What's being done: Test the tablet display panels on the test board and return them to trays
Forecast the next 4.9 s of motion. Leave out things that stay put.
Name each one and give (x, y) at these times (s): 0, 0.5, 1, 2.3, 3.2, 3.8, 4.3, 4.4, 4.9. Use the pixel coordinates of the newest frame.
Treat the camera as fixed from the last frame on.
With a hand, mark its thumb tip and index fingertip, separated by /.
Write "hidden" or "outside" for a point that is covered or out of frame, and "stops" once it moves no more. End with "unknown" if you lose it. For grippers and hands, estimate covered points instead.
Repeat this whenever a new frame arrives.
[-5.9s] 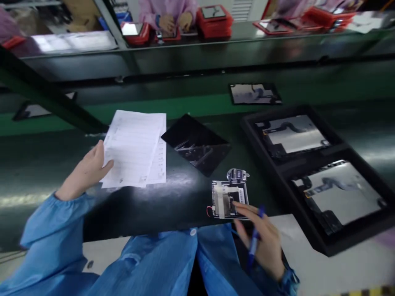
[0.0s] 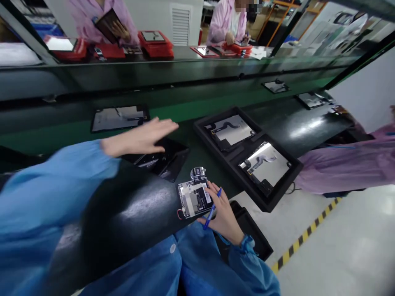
blue pen: (212, 209) (209, 210) (212, 196) (192, 183) (207, 162) (166, 191) (172, 186) (173, 186) (180, 178)
square test circuit board: (194, 199) (194, 198) (189, 198) (175, 175) (172, 169) (172, 169) (172, 169) (172, 169) (178, 178)
small adapter board with flex cable: (198, 173) (198, 173) (198, 173) (198, 173) (197, 153) stops
tablet display panel: (157, 159) (145, 161) (108, 189) (129, 180) (133, 182) (128, 174) (128, 173) (127, 173) (132, 175)
left hand: (164, 148)/(175, 125) (151, 160)/(160, 147) (82, 221)/(110, 207) (122, 199)/(112, 178) (118, 172)/(125, 170) (145, 186)/(151, 177) (153, 186)/(154, 183) (152, 184)/(155, 180) (156, 191)/(159, 190)
right hand: (199, 215)/(204, 189) (195, 213)/(203, 186) (197, 193)/(209, 172) (186, 198)/(173, 171) (200, 162)/(198, 146) (144, 191)/(156, 186) (156, 182)/(164, 179) (154, 183)/(164, 180) (170, 178)/(169, 166)

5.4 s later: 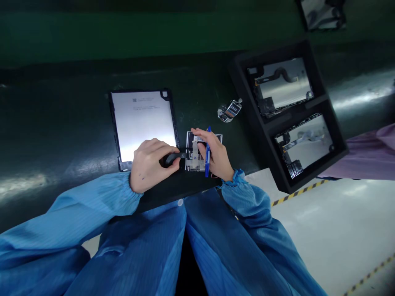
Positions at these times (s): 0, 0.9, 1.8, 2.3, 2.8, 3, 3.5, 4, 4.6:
blue pen: (208, 153) (217, 154) (225, 173) (209, 157) (210, 167) (209, 167) (211, 167) (208, 164) (191, 159)
square test circuit board: (202, 152) (201, 153) (213, 154) (214, 161) (207, 164) (207, 164) (207, 164) (207, 165) (212, 167)
left hand: (177, 156)/(178, 154) (177, 155)/(179, 155) (174, 159)/(175, 158) (178, 157)/(179, 156) (182, 161)/(184, 160) (182, 162)/(185, 160) (182, 161)/(184, 160) (182, 162)/(184, 160) (90, 159)/(104, 151)
right hand: (200, 143)/(194, 134) (205, 150)/(203, 135) (211, 166)/(221, 151) (199, 154)/(206, 150) (200, 154)/(201, 155) (200, 154)/(201, 155) (201, 154)/(201, 155) (192, 161)/(196, 155) (182, 179)/(178, 129)

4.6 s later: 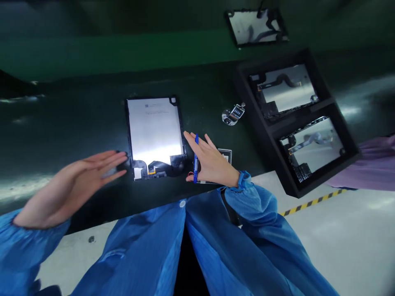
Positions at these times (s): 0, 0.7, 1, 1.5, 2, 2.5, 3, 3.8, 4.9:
blue pen: (196, 160) (237, 128) (216, 141) (233, 170) (229, 169) (224, 179) (189, 184) (240, 125) (227, 100)
tablet display panel: (156, 136) (205, 121) (167, 134) (148, 134) (155, 136) (159, 138) (168, 140) (175, 152) (175, 161)
clear protective film: hidden hidden hidden hidden hidden hidden hidden (177, 151) (147, 150)
left hand: (106, 155)/(118, 149) (166, 133)/(174, 123) (137, 125)/(161, 131) (118, 129)/(117, 128) (125, 131)/(144, 133) (120, 132)/(140, 131) (131, 141)/(150, 135) (140, 145)/(166, 145) (146, 146)/(164, 147)
right hand: (187, 179)/(185, 130) (211, 118)/(212, 97) (196, 132)/(189, 113) (224, 156)/(223, 163) (223, 156)/(223, 165) (204, 180)/(210, 169) (168, 188)/(171, 173) (217, 100)/(225, 116) (175, 60)/(184, 95)

